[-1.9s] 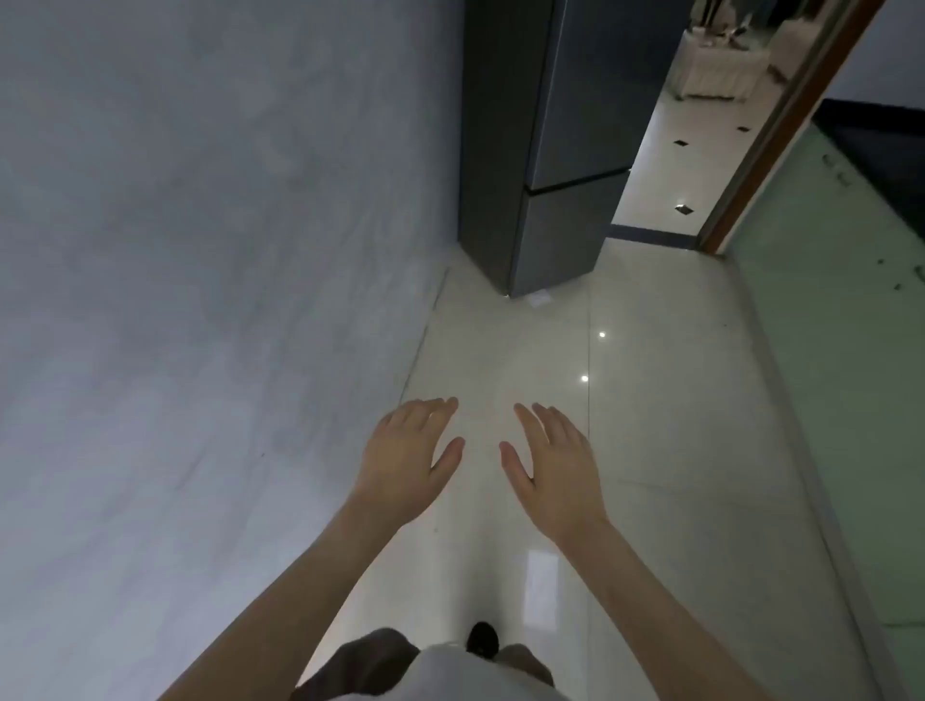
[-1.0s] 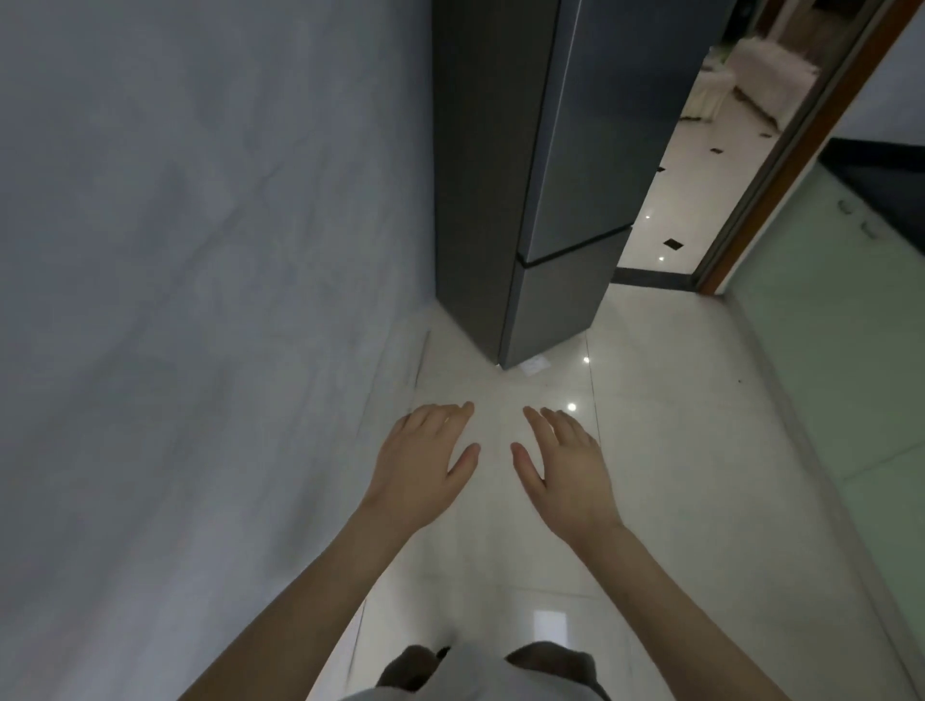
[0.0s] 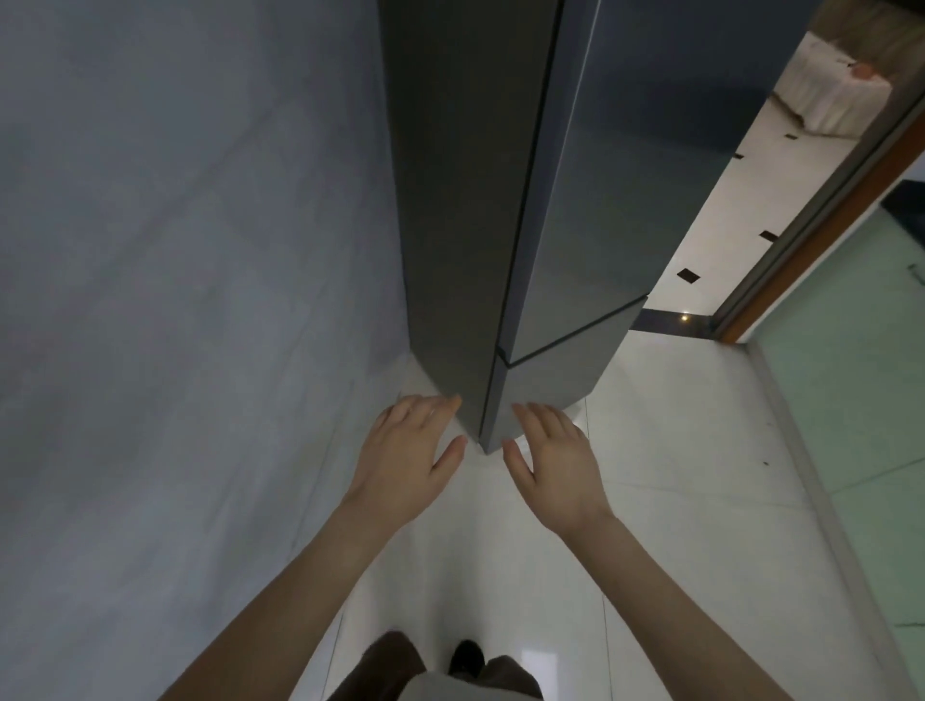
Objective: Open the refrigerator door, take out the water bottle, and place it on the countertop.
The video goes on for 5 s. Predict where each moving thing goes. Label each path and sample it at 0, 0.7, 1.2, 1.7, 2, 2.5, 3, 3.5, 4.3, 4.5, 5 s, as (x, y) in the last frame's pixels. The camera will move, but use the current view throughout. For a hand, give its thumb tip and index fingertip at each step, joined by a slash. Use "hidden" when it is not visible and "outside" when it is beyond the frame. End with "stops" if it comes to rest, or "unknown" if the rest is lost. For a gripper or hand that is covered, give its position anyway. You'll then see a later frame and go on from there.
gray upper refrigerator door: (643, 152) (643, 152) (643, 152) (643, 152) (643, 152) (643, 152) (706, 54) (681, 42) (701, 71) (699, 69) (724, 72)
left hand: (457, 436)/(452, 399) (461, 261)/(464, 240) (474, 205)/(476, 198) outside outside outside outside outside outside outside (572, 11)/outside
right hand: (512, 438)/(518, 421) (485, 278)/(493, 274) (484, 219)/(482, 207) (525, 5)/outside (549, 46)/(542, 14) (593, 83)/(569, 76) (562, 76)/(566, 82) (564, 93)/(567, 89) (577, 123)/(575, 91) (578, 124)/(581, 93) (606, 127)/(611, 92)

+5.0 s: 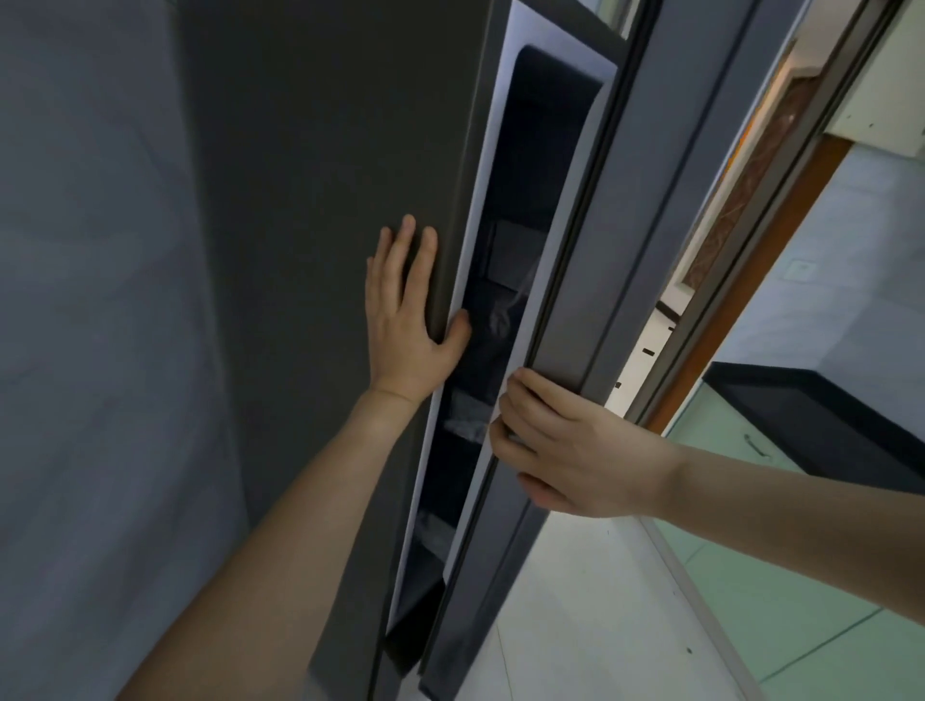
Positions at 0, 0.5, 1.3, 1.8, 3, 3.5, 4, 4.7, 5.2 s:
gray upper refrigerator door: (593, 311) (703, 369) (747, 401) (716, 399) (736, 372) (700, 348) (669, 335) (620, 322) (603, 319)
left hand: (457, 302)/(424, 227) (458, 302)/(423, 232) (636, 507)/(596, 488) (672, 516)/(629, 499) (883, 539)/(868, 541) (909, 502)/(903, 507) outside/(900, 446) (895, 418)/(874, 407) (889, 415)/(866, 403)
right hand: (526, 456)/(522, 404) (669, 514)/(652, 455) (768, 539)/(737, 490) (777, 537)/(819, 516) outside outside outside (886, 391)/(880, 370) (879, 384)/(870, 364)

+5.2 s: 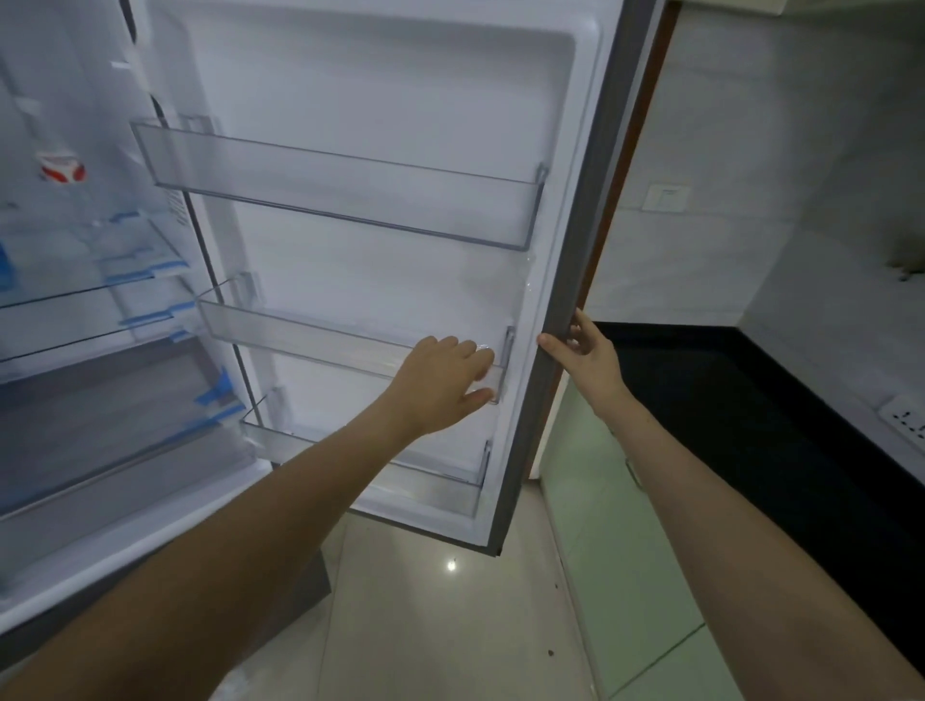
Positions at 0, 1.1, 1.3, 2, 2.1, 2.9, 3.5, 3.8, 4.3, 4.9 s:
gray upper refrigerator door: (383, 275) (286, 315) stops
large blue water bottle: (4, 263) (4, 263) (4, 263) (4, 263) (4, 263) (4, 263) outside outside outside outside
left hand: (497, 383)/(485, 366) (171, 549)/(163, 504) (78, 592)/(73, 546) outside outside outside outside outside outside outside
right hand: (540, 338)/(567, 310) (260, 525)/(260, 479) (158, 555)/(164, 507) (7, 426)/(18, 390) (4, 393)/(15, 361) outside outside outside outside outside

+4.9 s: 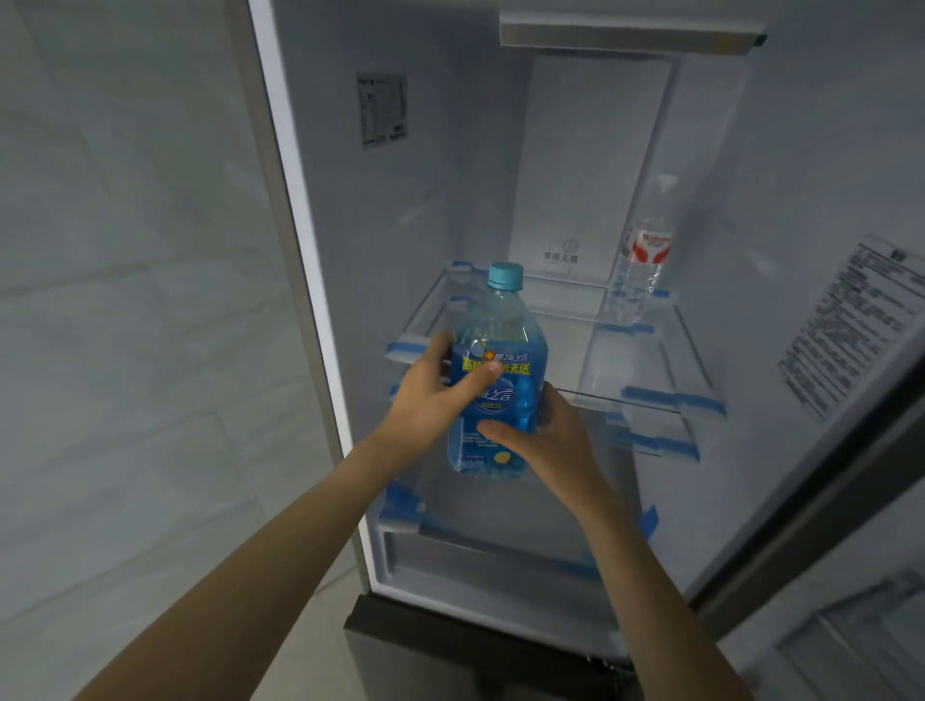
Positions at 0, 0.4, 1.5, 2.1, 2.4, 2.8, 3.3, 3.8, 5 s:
large blue water bottle: (497, 379) (375, 495) hidden hidden hidden hidden hidden hidden hidden
left hand: (500, 363)/(485, 346) (362, 489)/(356, 454) unknown
right hand: (480, 423)/(500, 385) (355, 557)/(384, 492) outside unknown

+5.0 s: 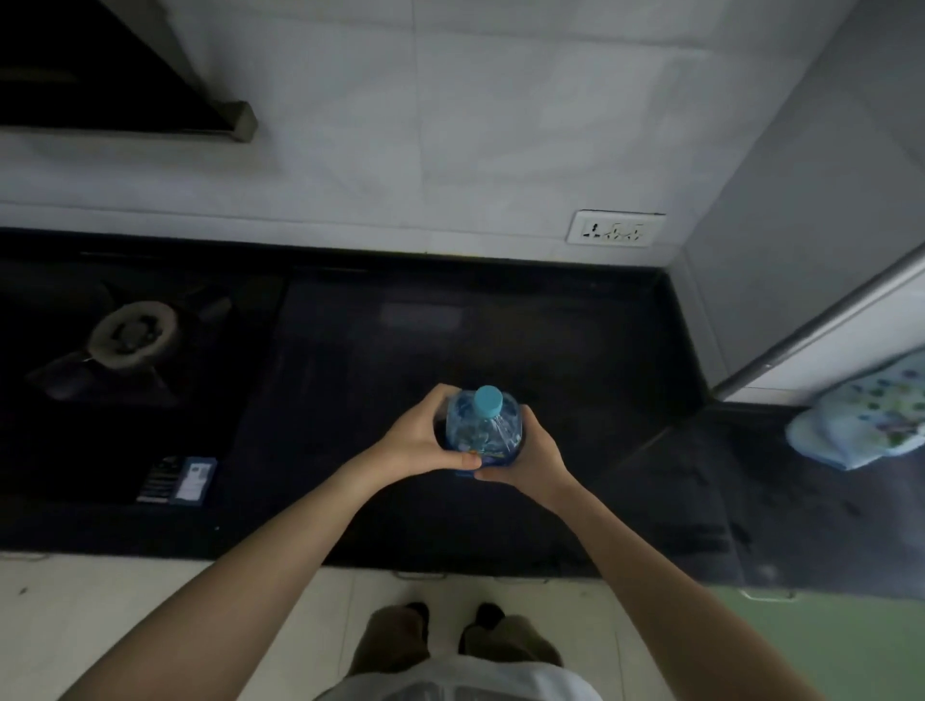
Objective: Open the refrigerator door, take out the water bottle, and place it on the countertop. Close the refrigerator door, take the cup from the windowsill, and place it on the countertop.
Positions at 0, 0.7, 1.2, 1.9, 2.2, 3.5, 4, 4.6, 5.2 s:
large blue water bottle: (486, 426) (482, 431) (484, 447) (484, 447) hidden hidden hidden hidden hidden
left hand: (484, 463)/(473, 403) (484, 466)/(469, 401) (431, 403)/(411, 371) outside outside unknown
right hand: (473, 477)/(496, 416) (467, 483)/(488, 418) (503, 405)/(510, 345) outside outside unknown

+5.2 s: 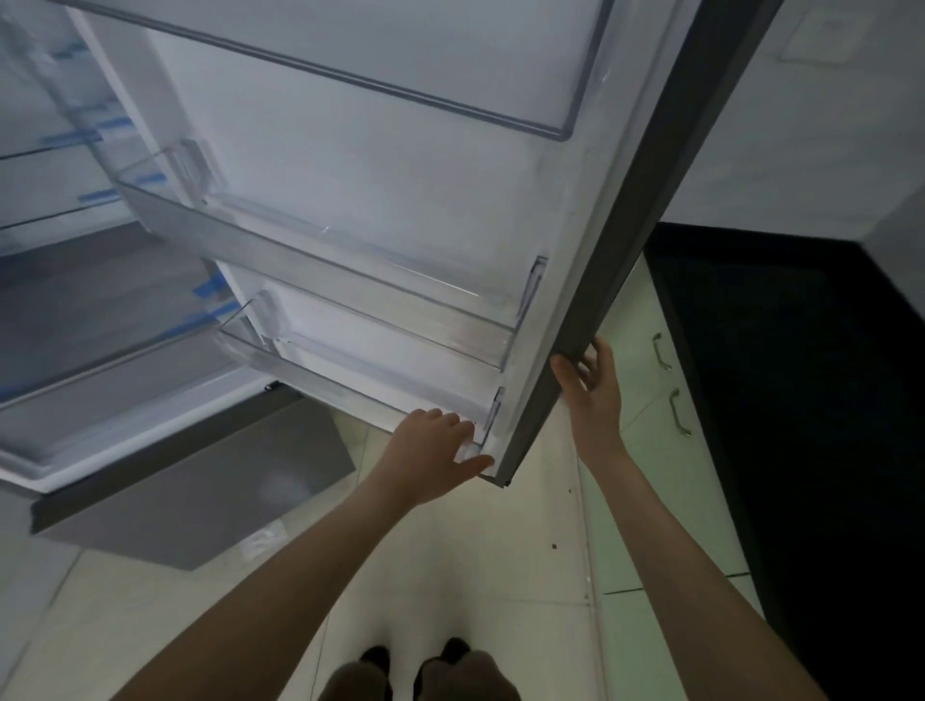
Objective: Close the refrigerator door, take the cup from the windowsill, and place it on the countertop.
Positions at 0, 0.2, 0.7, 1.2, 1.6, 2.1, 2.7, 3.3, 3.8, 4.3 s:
gray upper refrigerator door: (390, 202) (393, 203) (406, 213) (392, 232) (340, 273) (281, 306) (138, 345) (94, 334) outside outside
left hand: (491, 453)/(467, 437) (480, 458)/(459, 446) (395, 537)/(396, 509) (264, 613)/(273, 580) (145, 636)/(129, 620) (1, 649)/(16, 619) outside outside outside outside
right hand: (550, 359)/(574, 334) (546, 367)/(570, 343) (483, 454)/(527, 428) (352, 558)/(428, 533) (139, 662)/(216, 655) outside outside outside outside outside

